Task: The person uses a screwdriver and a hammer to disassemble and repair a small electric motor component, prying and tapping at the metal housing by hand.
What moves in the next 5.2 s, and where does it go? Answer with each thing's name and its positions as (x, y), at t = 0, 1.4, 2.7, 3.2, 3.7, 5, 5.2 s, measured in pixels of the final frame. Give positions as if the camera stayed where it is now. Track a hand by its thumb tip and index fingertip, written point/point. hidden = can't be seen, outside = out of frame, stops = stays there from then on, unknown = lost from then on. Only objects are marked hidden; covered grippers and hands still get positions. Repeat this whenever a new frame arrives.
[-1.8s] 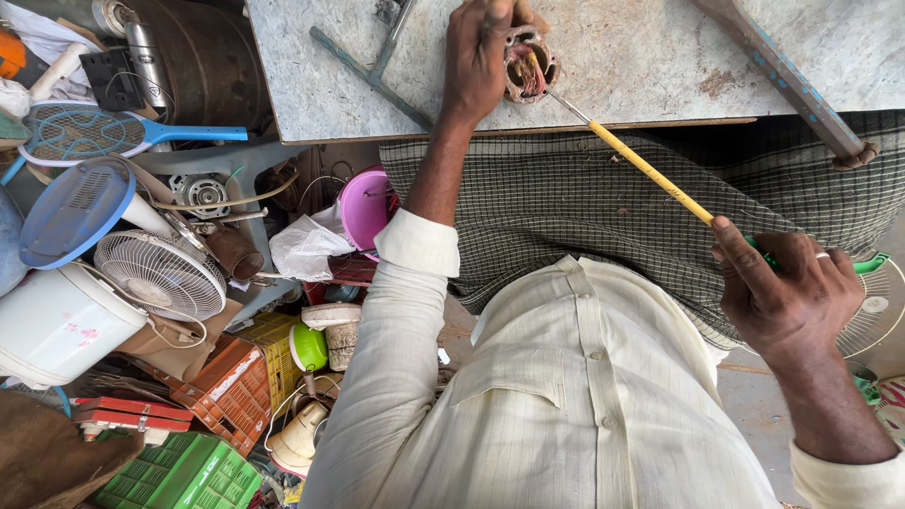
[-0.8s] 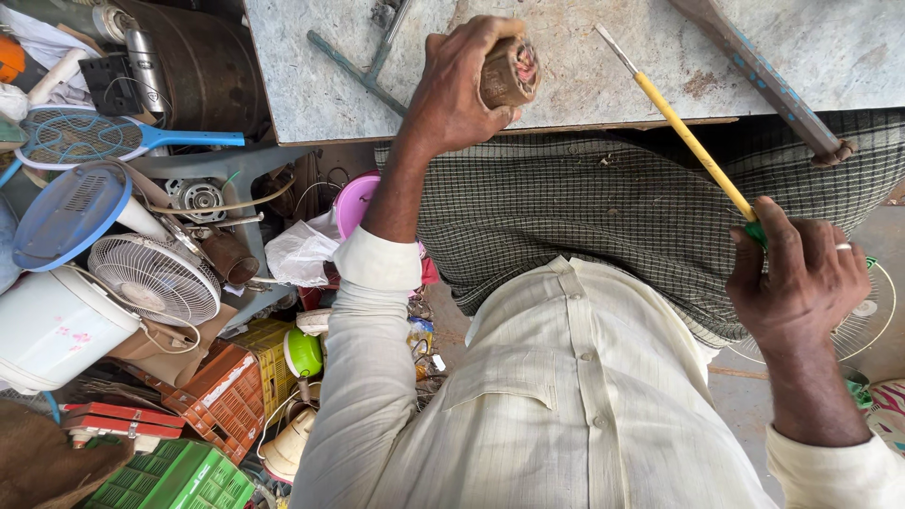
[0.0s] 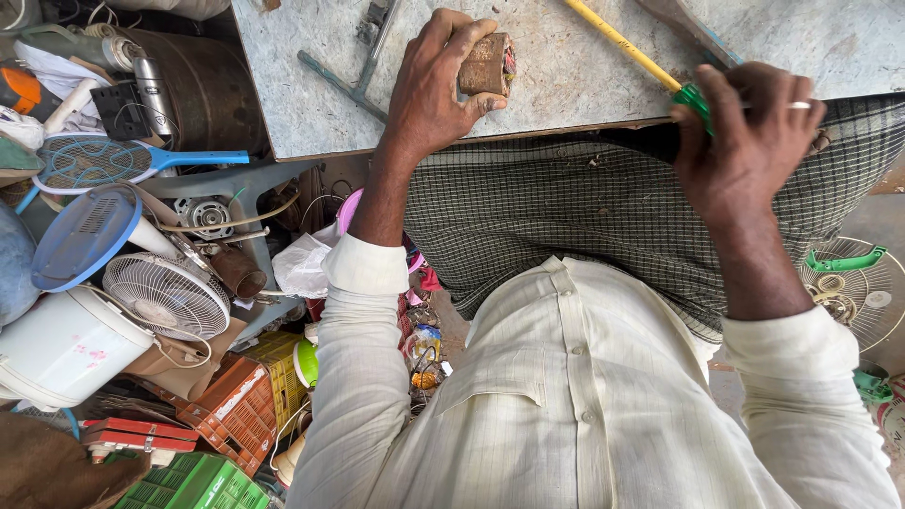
small rusty motor stator with copper windings: (486, 65) (508, 53) hidden (507, 76) hidden (499, 77) (507, 72)
rusty steel chisel with blue paint: (707, 40) (544, 24) (527, 27) (487, 27) (519, 30) (417, 1) outside
left hand: (509, 113)/(493, 23) (503, 5)/outside (530, 52)/outside (510, 58)/(524, 36) (524, 61)/(528, 17) (473, 40)/(500, 6) (480, 43)/(503, 3)
right hand: (689, 108)/(706, 87) (647, 21)/(644, 30) (527, 57)/(538, 3) unknown

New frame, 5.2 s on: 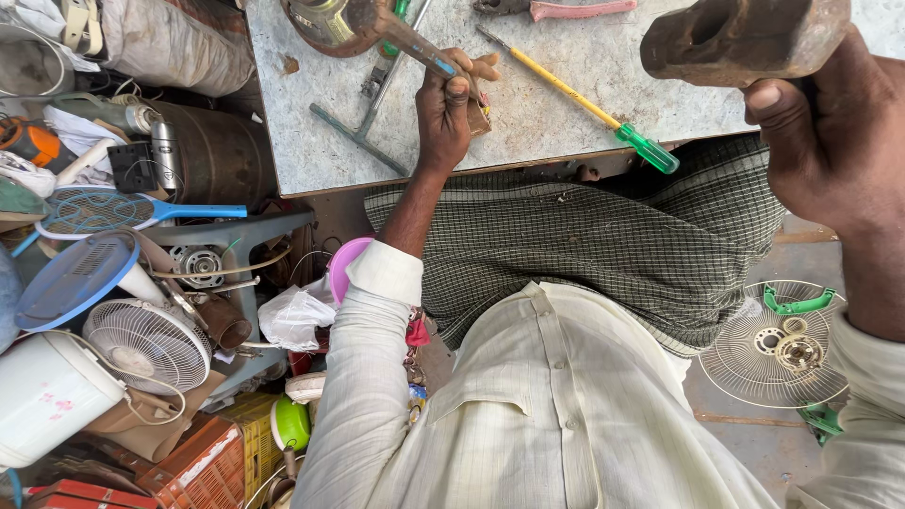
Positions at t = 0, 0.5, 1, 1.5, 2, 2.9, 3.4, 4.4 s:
rusty steel chisel with blue paint: (424, 51) (463, 53) (486, 69) (503, 91) (407, 37) (438, 42) (458, 52) (493, 65)
rusty heavy hammer with metal handle: (764, 57) (751, 69) (742, 52) (579, 48) (800, 118) (776, 169) (761, 162) (579, 7)
left hand: (458, 89)/(475, 66) (482, 93)/(491, 76) (492, 97)/(495, 78) (495, 89)/(492, 75) (457, 74)/(468, 52) (475, 82)/(477, 69) (482, 83)/(484, 66) (484, 82)/(477, 73)
right hand: (749, 75)/(756, 49) (732, 89)/(748, 53) (731, 76)/(771, 23) (596, 101)/(631, 47) (760, 152)/(772, 139) (766, 192)/(776, 161) (749, 187)/(761, 151) (629, 51)/(646, 6)

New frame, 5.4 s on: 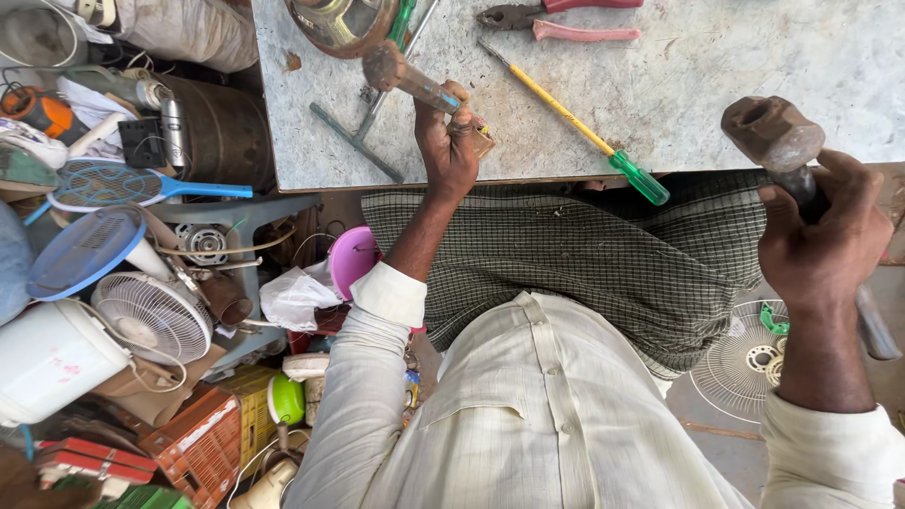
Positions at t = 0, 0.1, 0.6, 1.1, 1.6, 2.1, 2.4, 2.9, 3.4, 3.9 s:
small rusty motor stator with copper windings: (478, 139) (480, 140) (484, 133) (488, 126) (492, 119) (459, 122) (459, 122) (476, 128) (463, 162) (478, 206)
rusty steel chisel with blue paint: (424, 88) (440, 82) (473, 100) (457, 107) (424, 101) (639, 112) (629, 111) (582, 130) stops
rusty heavy hammer with metal handle: (795, 177) (793, 178) (720, 175) (719, 167) (719, 158) (731, 122) (742, 101) (717, 124) stops
left hand: (465, 111)/(462, 94) (471, 112)/(468, 95) (496, 124)/(486, 117) (497, 122)/(485, 106) (452, 102)/(446, 86) (617, 96)/(624, 77) (609, 94)/(620, 74) (465, 156)/(478, 99) (466, 208)/(459, 123) (459, 265)/(474, 158)
right hand: (771, 186)/(826, 171) (762, 187)/(816, 169) (730, 189)/(779, 162) (641, 164)/(657, 112) (810, 167)/(843, 140) (780, 117)/(784, 116) (805, 117)/(802, 94) (769, 133)/(786, 101) (558, 226)/(568, 205) (495, 257)/(510, 218)

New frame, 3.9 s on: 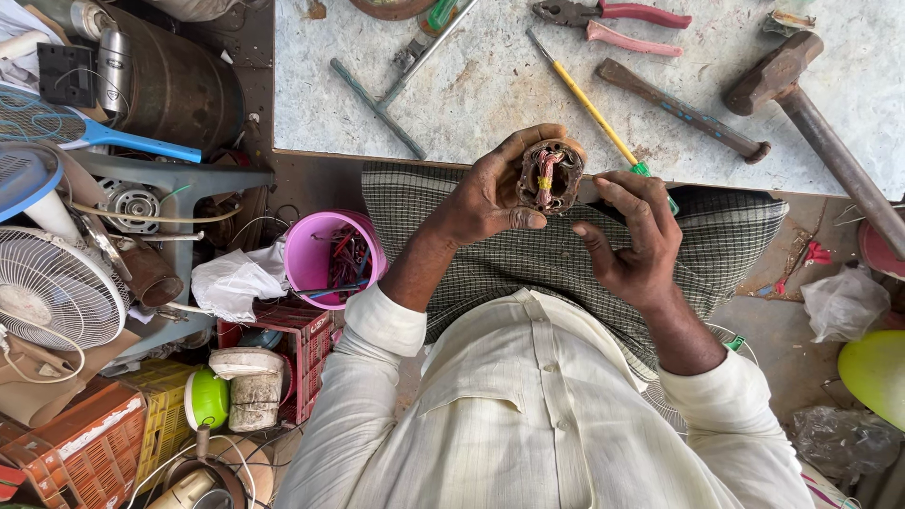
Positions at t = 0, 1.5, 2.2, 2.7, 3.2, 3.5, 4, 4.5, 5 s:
small rusty motor stator with copper windings: (550, 175) (561, 199) (578, 199) (578, 201) (571, 203) (570, 203) (566, 211) (566, 214) (557, 231)
left hand: (544, 227)/(558, 127) (560, 259)/(565, 173) (580, 252)/(580, 167) (572, 241)/(579, 174) (580, 247)/(575, 167) (578, 242)/(574, 166) (570, 253)/(563, 185) (568, 292)/(553, 157) (576, 275)/(567, 195)
right hand: (570, 225)/(599, 185) (575, 236)/(599, 204) (594, 237)/(625, 191) (585, 246)/(623, 187) (578, 246)/(602, 165) (574, 236)/(604, 168) (594, 252)/(589, 178) (567, 254)/(628, 194) (571, 259)/(607, 209)

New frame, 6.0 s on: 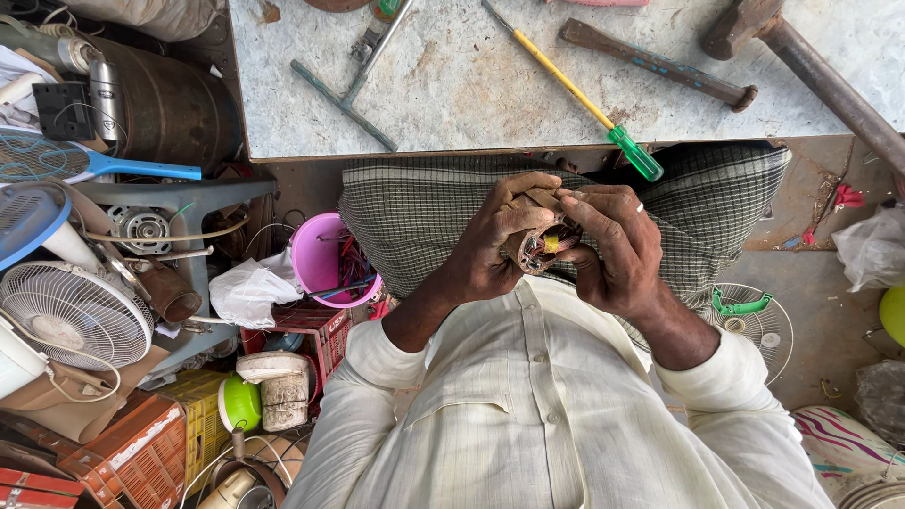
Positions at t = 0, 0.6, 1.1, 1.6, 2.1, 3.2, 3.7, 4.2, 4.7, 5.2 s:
small rusty motor stator with copper windings: (543, 236) (533, 210) (504, 173) (498, 116) (511, 119) (514, 107) (517, 119) stops
long yellow screwdriver with green handle: (571, 89) (571, 89) (571, 89) (571, 86) (645, 185) (633, 178) (637, 142) (593, 184) (613, 166) (582, 185)
left hand: (552, 249)/(549, 215) (553, 248)/(535, 182) (509, 210)/(494, 144) (504, 131)/(491, 87) (517, 102)/(533, 90) (504, 70)/(527, 83) (523, 76)/(530, 97) (521, 81)/(531, 95) (517, 78)/(526, 101) (516, 82)/(523, 92)
right hand: (549, 251)/(566, 200) (553, 214)/(558, 171) (613, 130)/(614, 109) (620, 147)/(631, 127) (704, 230)/(721, 216) (704, 230)/(708, 202) (731, 173)/(719, 140) (670, 250)/(650, 217) (676, 209)/(703, 209) (653, 257)/(651, 224)

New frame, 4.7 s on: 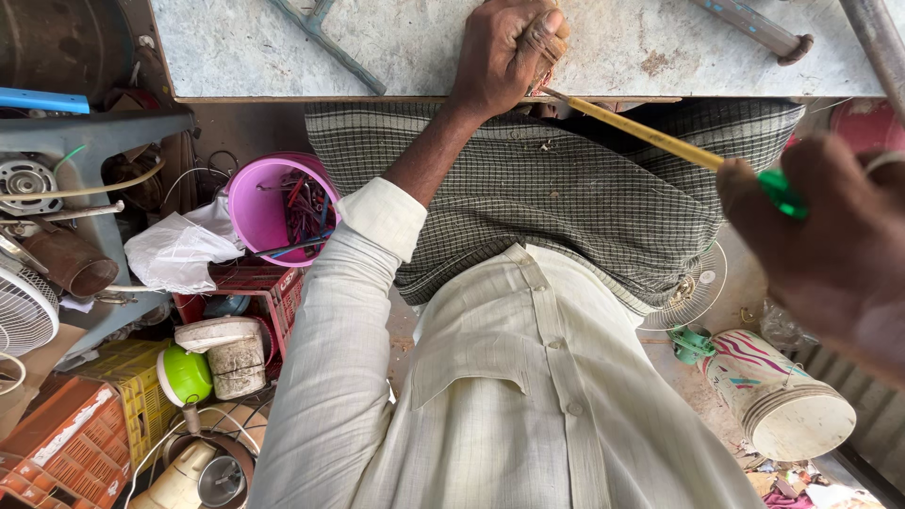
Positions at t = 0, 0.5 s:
long yellow screwdriver with green handle: (670, 144) (642, 174)
left hand: (554, 19)/(552, 47) (538, 19)/(540, 31)
right hand: (742, 202)/(767, 200) (722, 263)/(719, 222)

